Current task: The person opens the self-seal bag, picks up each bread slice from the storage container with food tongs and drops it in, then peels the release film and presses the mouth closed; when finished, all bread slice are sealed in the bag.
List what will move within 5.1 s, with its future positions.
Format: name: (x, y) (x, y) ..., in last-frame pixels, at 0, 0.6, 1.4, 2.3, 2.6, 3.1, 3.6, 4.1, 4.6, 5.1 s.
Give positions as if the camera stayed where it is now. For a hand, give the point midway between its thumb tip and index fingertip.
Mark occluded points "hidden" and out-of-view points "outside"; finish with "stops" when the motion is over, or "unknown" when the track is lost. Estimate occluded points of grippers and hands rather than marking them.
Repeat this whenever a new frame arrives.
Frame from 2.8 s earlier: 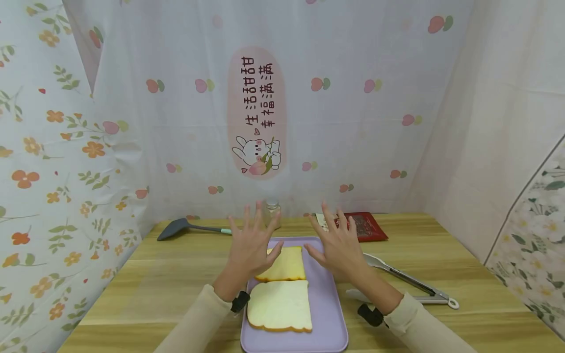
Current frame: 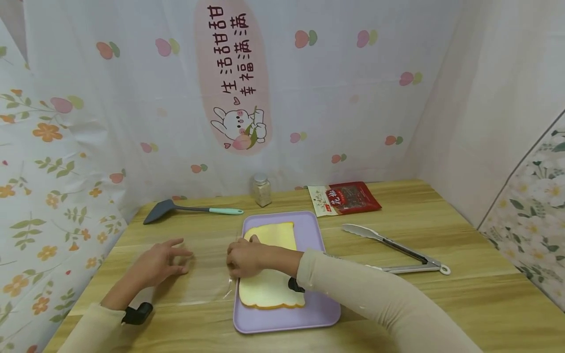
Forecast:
left hand: (193, 265) (192, 267) (192, 268) (187, 260) (185, 258) (182, 257) stops
right hand: (233, 276) (233, 277) (234, 278) (234, 278) (229, 274) (228, 277) (218, 267) (217, 269) (215, 273) (218, 275)

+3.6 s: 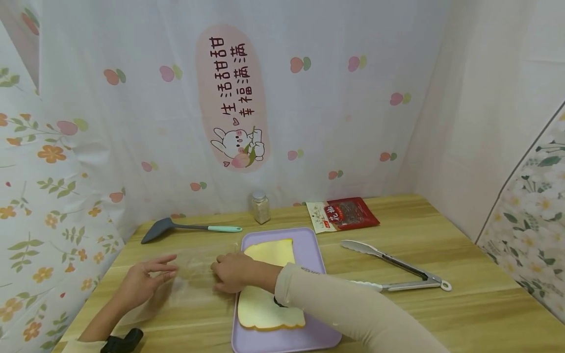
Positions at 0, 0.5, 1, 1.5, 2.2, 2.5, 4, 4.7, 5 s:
right hand: (217, 284) (216, 287) (214, 291) (216, 292) (225, 291) (226, 287) (227, 293) (237, 281) (265, 269)

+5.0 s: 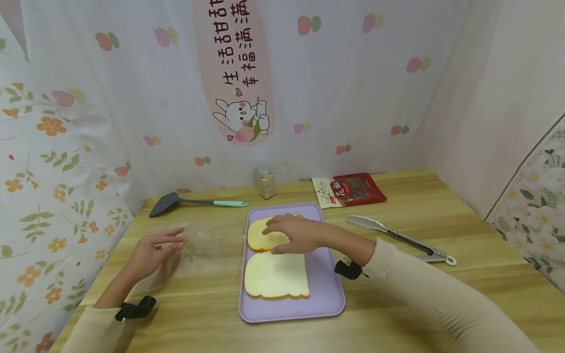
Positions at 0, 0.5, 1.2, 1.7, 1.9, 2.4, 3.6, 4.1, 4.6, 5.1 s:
metal food tongs with white tips: (402, 243) (402, 243) (402, 243) (394, 245) (394, 245) (394, 245) (367, 259) (357, 267) stops
right hand: (270, 245) (328, 235) (384, 242) (390, 246) (389, 247) (388, 246) (357, 257) (346, 267) stops

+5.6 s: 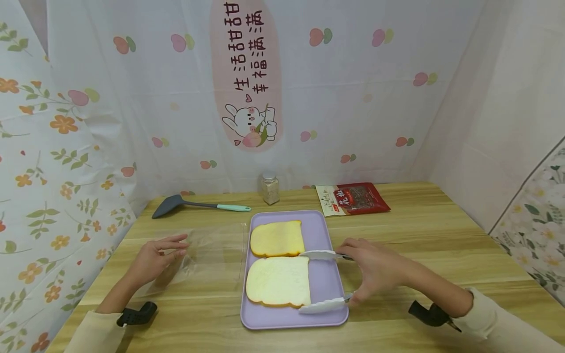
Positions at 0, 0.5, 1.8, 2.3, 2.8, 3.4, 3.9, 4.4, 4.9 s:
metal food tongs with white tips: (356, 277) (349, 281) (350, 272) (345, 261) (327, 249) (301, 247) (282, 248) (268, 248) (258, 247)
pale white bread slice: (278, 281) (279, 283) (279, 276) (275, 266) (261, 250) (241, 250) (225, 252) (211, 254) (201, 255)
right hand: (344, 278) (339, 281) (341, 273) (338, 263) (320, 250) (298, 249) (280, 250) (265, 250) (254, 250)

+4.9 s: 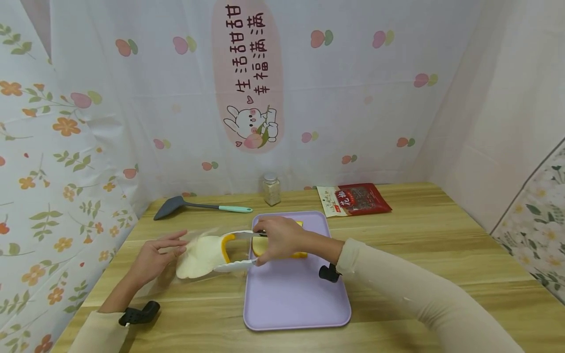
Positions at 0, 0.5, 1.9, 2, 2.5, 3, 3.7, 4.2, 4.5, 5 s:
metal food tongs with white tips: (260, 248) (252, 248) (251, 249) (251, 250) (252, 250) (253, 247) (255, 251) (270, 251) (280, 248) (296, 245)
right hand: (256, 250) (248, 250) (249, 252) (249, 252) (248, 252) (249, 250) (251, 252) (268, 251) (277, 248) (294, 245)

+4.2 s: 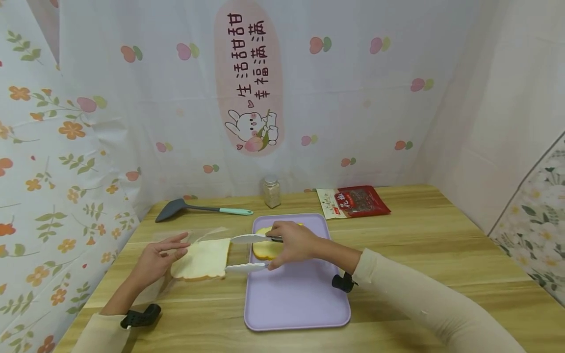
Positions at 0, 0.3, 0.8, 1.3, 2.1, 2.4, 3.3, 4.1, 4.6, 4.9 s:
metal food tongs with white tips: (270, 252) (280, 249) (296, 246) (313, 253) (323, 241) (326, 235) stops
right hand: (268, 252) (277, 249) (294, 246) (309, 253) (320, 242) (322, 237) (319, 233) (321, 236) (326, 237) (327, 237)

